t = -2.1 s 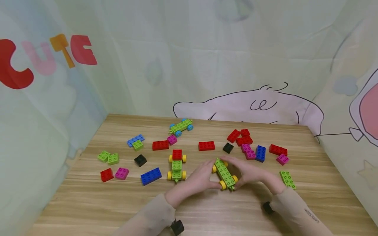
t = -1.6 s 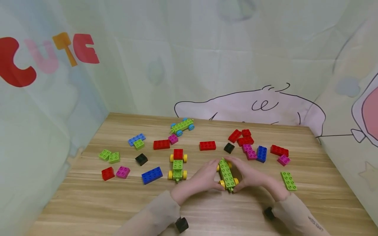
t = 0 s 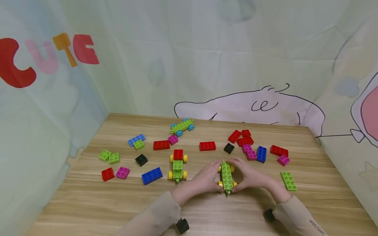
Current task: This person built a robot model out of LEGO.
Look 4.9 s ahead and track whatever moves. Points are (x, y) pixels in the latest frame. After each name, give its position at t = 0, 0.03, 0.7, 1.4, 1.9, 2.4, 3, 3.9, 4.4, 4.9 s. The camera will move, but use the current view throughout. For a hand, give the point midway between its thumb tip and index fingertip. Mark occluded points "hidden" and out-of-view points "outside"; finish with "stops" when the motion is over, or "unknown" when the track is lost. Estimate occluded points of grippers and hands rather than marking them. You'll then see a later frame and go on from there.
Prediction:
magenta 2x2 brick: (173, 140) (173, 140) (173, 140) (173, 140) (173, 140) (173, 140) (174, 139) (173, 137) (179, 128) (201, 136)

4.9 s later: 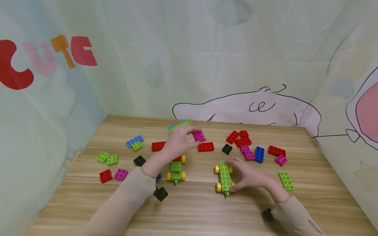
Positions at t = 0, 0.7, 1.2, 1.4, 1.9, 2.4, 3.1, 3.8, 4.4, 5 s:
magenta 2x2 brick: (199, 136) (216, 153) (220, 161) (221, 164) (222, 165) (223, 163) (224, 164) (226, 166) stops
left hand: (194, 137) (211, 151) (215, 158) (216, 160) (216, 161) (215, 161) (216, 163) (217, 165) stops
right hand: (220, 174) (221, 158) (217, 160) (217, 162) (217, 164) (219, 162) (219, 163) (218, 165) stops

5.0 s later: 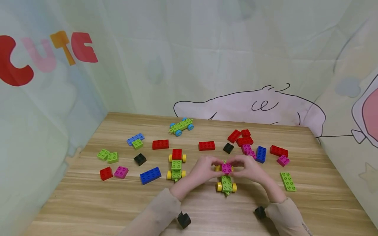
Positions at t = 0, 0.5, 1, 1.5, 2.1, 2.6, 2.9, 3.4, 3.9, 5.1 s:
right hand: (219, 167) (219, 168) (220, 166) (220, 166) (220, 166) (220, 166) (220, 167) (220, 167) (220, 168) (227, 165)

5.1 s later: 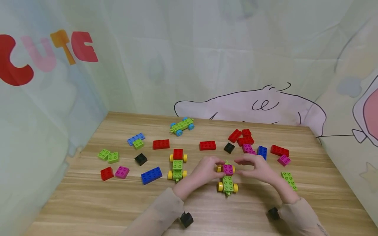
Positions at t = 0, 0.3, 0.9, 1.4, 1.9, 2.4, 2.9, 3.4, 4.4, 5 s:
lime green 2x4 plate: (289, 180) (289, 180) (289, 180) (289, 180) (289, 180) (289, 181) (288, 180) (284, 175) (249, 159) (236, 165)
right hand: (228, 165) (239, 167) (262, 170) (274, 175) (275, 179) (276, 180) (276, 179) (271, 174) (238, 159) (226, 162)

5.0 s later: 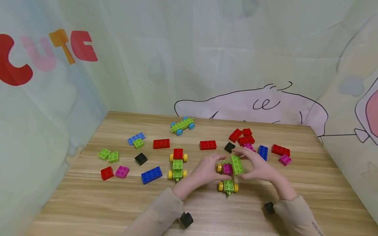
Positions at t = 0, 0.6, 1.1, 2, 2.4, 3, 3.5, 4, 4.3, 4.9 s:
lime green 2x4 plate: (237, 165) (232, 169) (230, 166) (232, 168) (232, 171) stops
right hand: (227, 162) (222, 165) (221, 166) (222, 167) (222, 170) stops

